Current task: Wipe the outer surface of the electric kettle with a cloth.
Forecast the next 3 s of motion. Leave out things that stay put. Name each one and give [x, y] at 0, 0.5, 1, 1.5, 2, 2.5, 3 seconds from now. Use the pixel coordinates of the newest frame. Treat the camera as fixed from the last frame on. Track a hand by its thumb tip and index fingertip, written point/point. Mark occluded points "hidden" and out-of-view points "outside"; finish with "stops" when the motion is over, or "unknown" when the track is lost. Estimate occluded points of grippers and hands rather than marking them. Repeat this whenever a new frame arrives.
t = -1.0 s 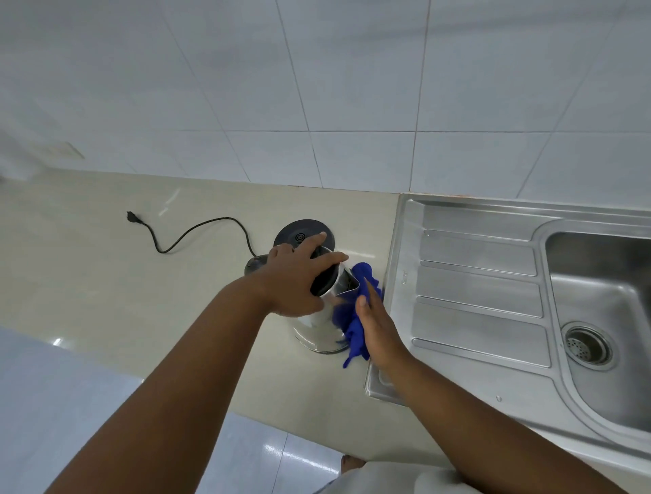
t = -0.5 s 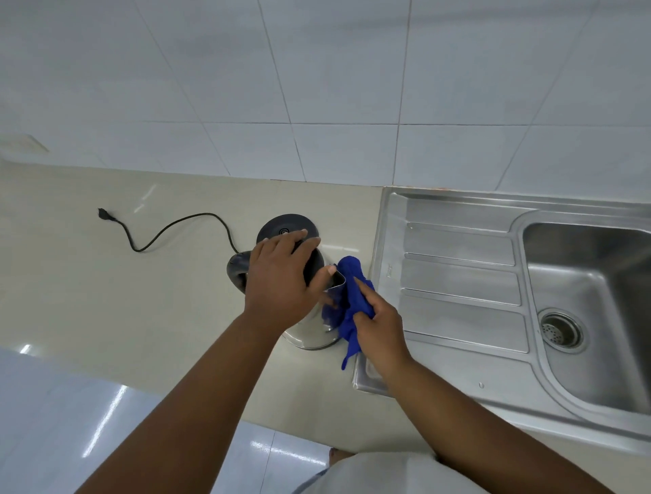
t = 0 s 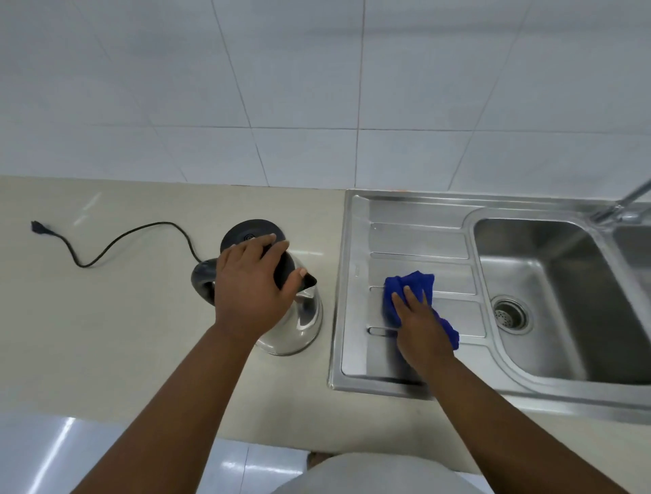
stainless steel electric kettle: [283, 306] [283, 306] [270, 300] [279, 297] [272, 274] [241, 211] [243, 223]
blue cloth: [417, 306] [415, 307] [386, 316] stops
left hand: [297, 269]/[281, 248] [296, 269]/[281, 249] [250, 269]/[249, 243] [213, 303]/[214, 279] [207, 279]/[208, 260] [187, 216]/[187, 199] [190, 223]/[190, 207]
right hand: [404, 328]/[397, 293] [377, 330]/[394, 297] [293, 327]/[314, 274] [287, 341]/[298, 294] [282, 310]/[291, 269] [245, 232]/[259, 201] [246, 243]/[260, 212]

